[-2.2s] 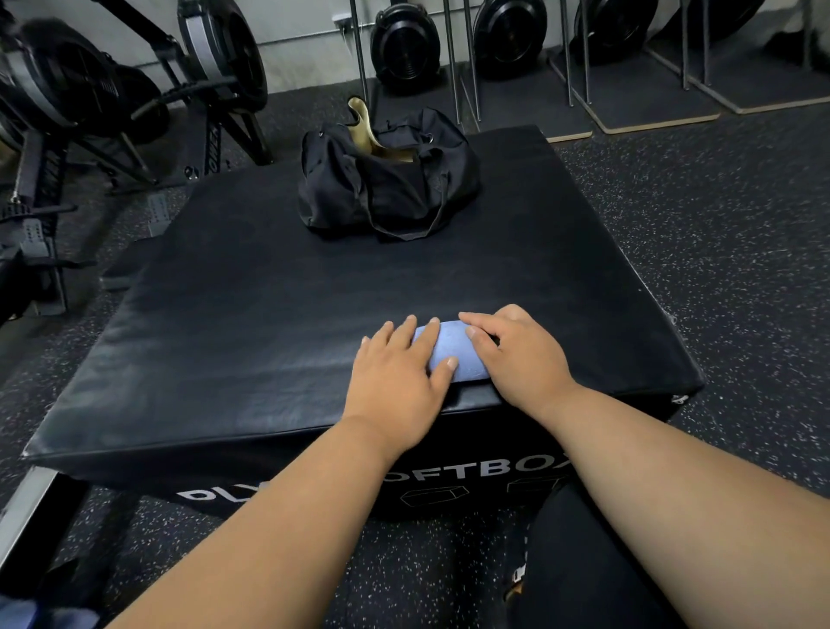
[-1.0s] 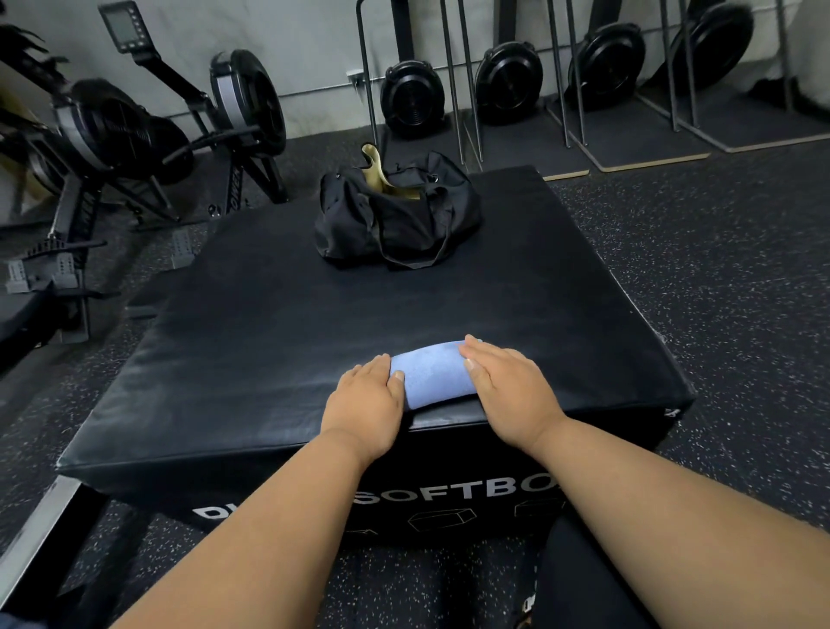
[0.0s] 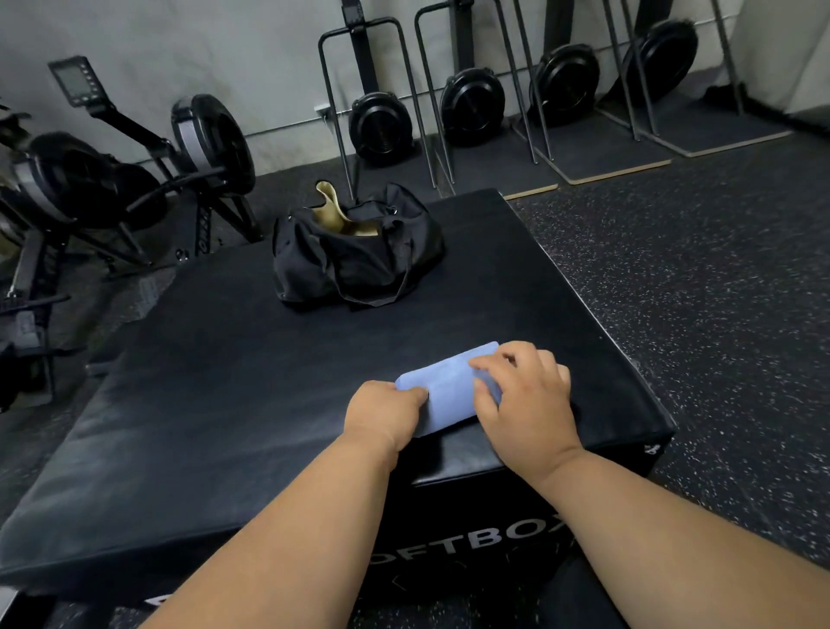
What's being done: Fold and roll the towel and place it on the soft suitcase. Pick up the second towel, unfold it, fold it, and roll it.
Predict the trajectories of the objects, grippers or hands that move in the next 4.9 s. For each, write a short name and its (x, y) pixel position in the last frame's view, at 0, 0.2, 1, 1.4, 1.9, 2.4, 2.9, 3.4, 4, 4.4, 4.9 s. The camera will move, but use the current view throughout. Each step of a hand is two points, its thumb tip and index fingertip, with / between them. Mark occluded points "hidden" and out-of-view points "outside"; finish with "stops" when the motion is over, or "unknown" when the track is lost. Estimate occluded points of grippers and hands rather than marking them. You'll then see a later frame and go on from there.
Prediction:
rolled light blue towel: (449, 388) (488, 363) (528, 313) (529, 289) stops
left hand: (420, 395)/(415, 404) (453, 373)/(453, 382) (506, 346)/(488, 299) (508, 316)/(483, 269) (459, 364)/(430, 322) (297, 492)/(274, 451) outside outside outside outside outside
right hand: (484, 388)/(476, 368) (498, 391)/(492, 369) (548, 369)/(542, 337) (537, 370)/(533, 342) (525, 372)/(515, 359) (379, 466)/(368, 456) (183, 615)/(160, 563) (15, 625)/outside (9, 625)/outside outside outside

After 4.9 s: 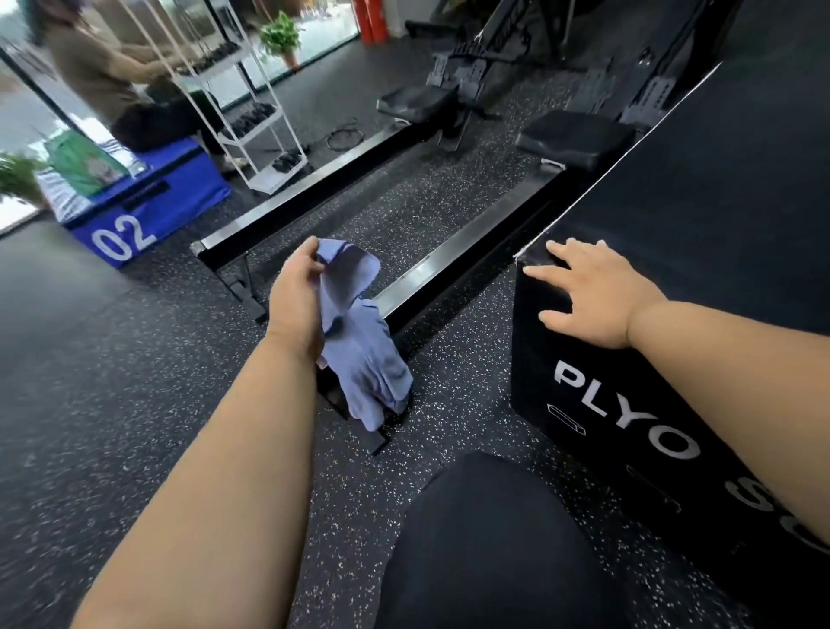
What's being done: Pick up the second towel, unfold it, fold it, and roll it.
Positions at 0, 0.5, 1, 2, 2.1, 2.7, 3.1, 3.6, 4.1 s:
light blue Yoga Fitness towel: (350, 318) (403, 282) outside outside outside outside outside outside outside
left hand: (323, 252)/(328, 239) (361, 158)/(425, 108) unknown
right hand: (539, 314)/(528, 268) (633, 384)/(634, 318) outside outside outside unknown

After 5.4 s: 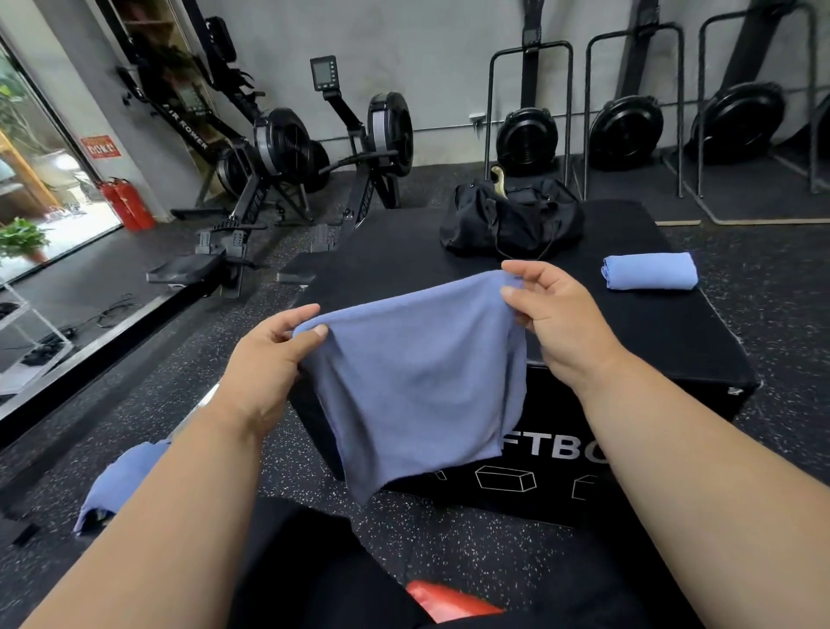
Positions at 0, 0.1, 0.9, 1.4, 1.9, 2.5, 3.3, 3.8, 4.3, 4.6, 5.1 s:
light blue Yoga Fitness towel: (418, 379) (416, 381) (449, 290) (457, 325) (459, 324) (460, 325) (457, 324) (460, 327) (460, 321) (465, 313) (457, 314)
left hand: (326, 330)/(323, 309) (326, 327)/(322, 305) (377, 232)/(358, 208) (386, 400)/(406, 371) (393, 361)/(393, 364) (390, 313)/(378, 329) (364, 360)/(370, 362) (394, 360)/(399, 376) (399, 336)/(404, 325) (415, 333)/(417, 298) (403, 321)/(400, 337)
right hand: (504, 293)/(502, 271) (502, 304)/(496, 273) (497, 192)/(501, 179) (520, 386)/(502, 353) (540, 377)/(512, 353) (533, 307)/(531, 312) (534, 358)/(532, 350) (534, 357)/(543, 356) (502, 385)/(499, 346) (505, 375)/(499, 348) (522, 351)/(521, 352)

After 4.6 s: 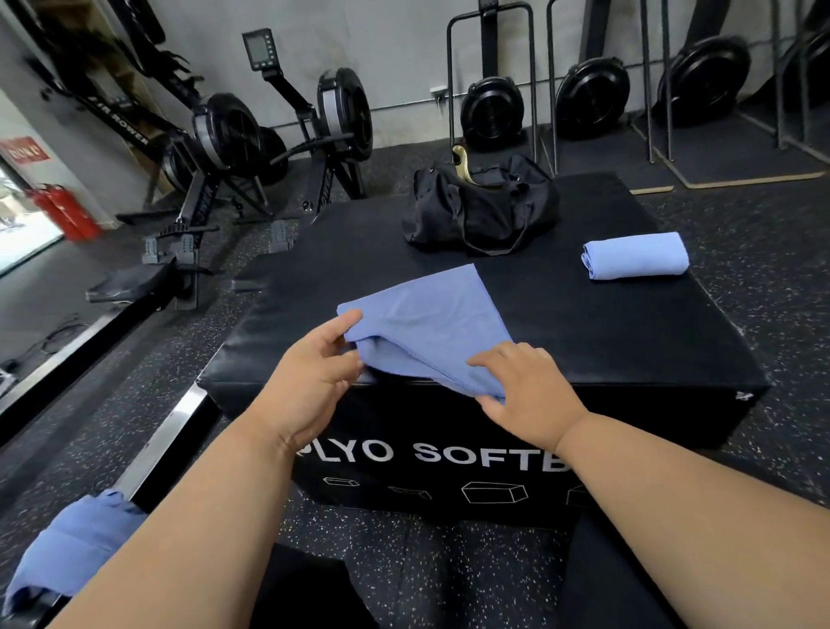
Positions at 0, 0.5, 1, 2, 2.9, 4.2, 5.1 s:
light blue Yoga Fitness towel: (428, 332) (418, 337) (417, 368) (409, 449) (365, 459) (335, 411) (378, 423)
left hand: (366, 369)/(367, 320) (349, 356)/(348, 376) (382, 346)/(395, 365) (384, 357)/(406, 349) (273, 292)/(296, 257) (164, 248)/(175, 225) (219, 318)/(242, 314)
right hand: (482, 400)/(473, 368) (500, 371)/(498, 374) (416, 356)/(413, 359) (402, 362)/(387, 368) (439, 418)/(456, 411) (488, 383)/(484, 405) (536, 353)/(502, 339)

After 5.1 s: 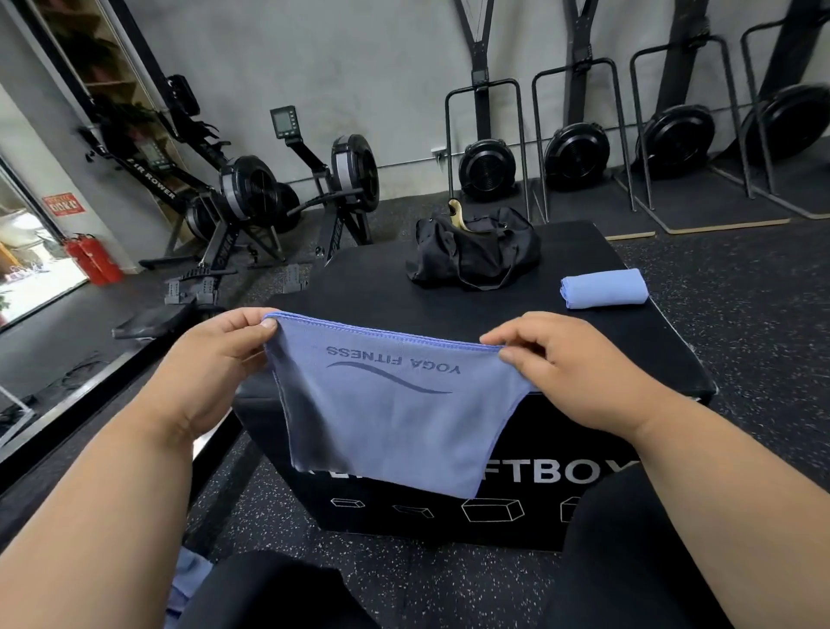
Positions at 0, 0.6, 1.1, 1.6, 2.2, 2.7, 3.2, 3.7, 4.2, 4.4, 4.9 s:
light blue Yoga Fitness towel: (389, 402) (381, 440) (386, 430) (431, 476) (436, 489) (437, 496) (425, 493) (431, 505) (405, 499) (383, 492) (388, 495)
left hand: (273, 326)/(289, 323) (274, 347)/(290, 338) (282, 369)/(298, 363) (390, 400)/(400, 394) (413, 400)/(427, 394) (411, 400)/(422, 393) (412, 405)/(406, 397) (409, 414)/(392, 392) (382, 417)/(366, 390) (363, 410)/(348, 385) (348, 424)/(338, 393)
right hand: (505, 348)/(479, 338) (498, 408)/(482, 404) (497, 378)/(488, 371) (443, 385)/(441, 383) (433, 390)/(427, 381) (446, 391)/(421, 381) (425, 407)/(418, 399) (417, 410)/(416, 404) (432, 437)/(430, 430) (438, 453)/(438, 444) (439, 451)/(439, 445)

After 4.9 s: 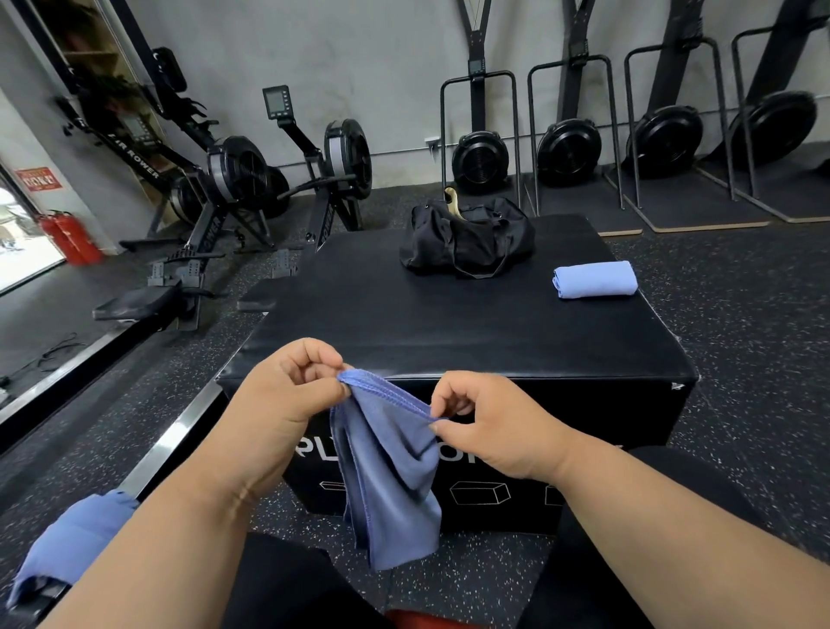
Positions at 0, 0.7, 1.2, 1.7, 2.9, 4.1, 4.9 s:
light blue Yoga Fitness towel: (389, 467) (425, 436) (427, 452) (328, 418) (368, 380) (320, 364) (304, 372)
left hand: (351, 397)/(342, 366) (346, 395)/(358, 360) (349, 384)/(357, 352) (341, 362)/(362, 325) (310, 262)/(342, 194) (232, 259)/(259, 207) (229, 285)/(268, 239)
right hand: (437, 427)/(438, 421) (455, 372)/(453, 357) (457, 384)/(448, 355) (440, 398)/(430, 387) (414, 459)/(415, 432) (437, 449)/(474, 450) (457, 476)/(470, 476)

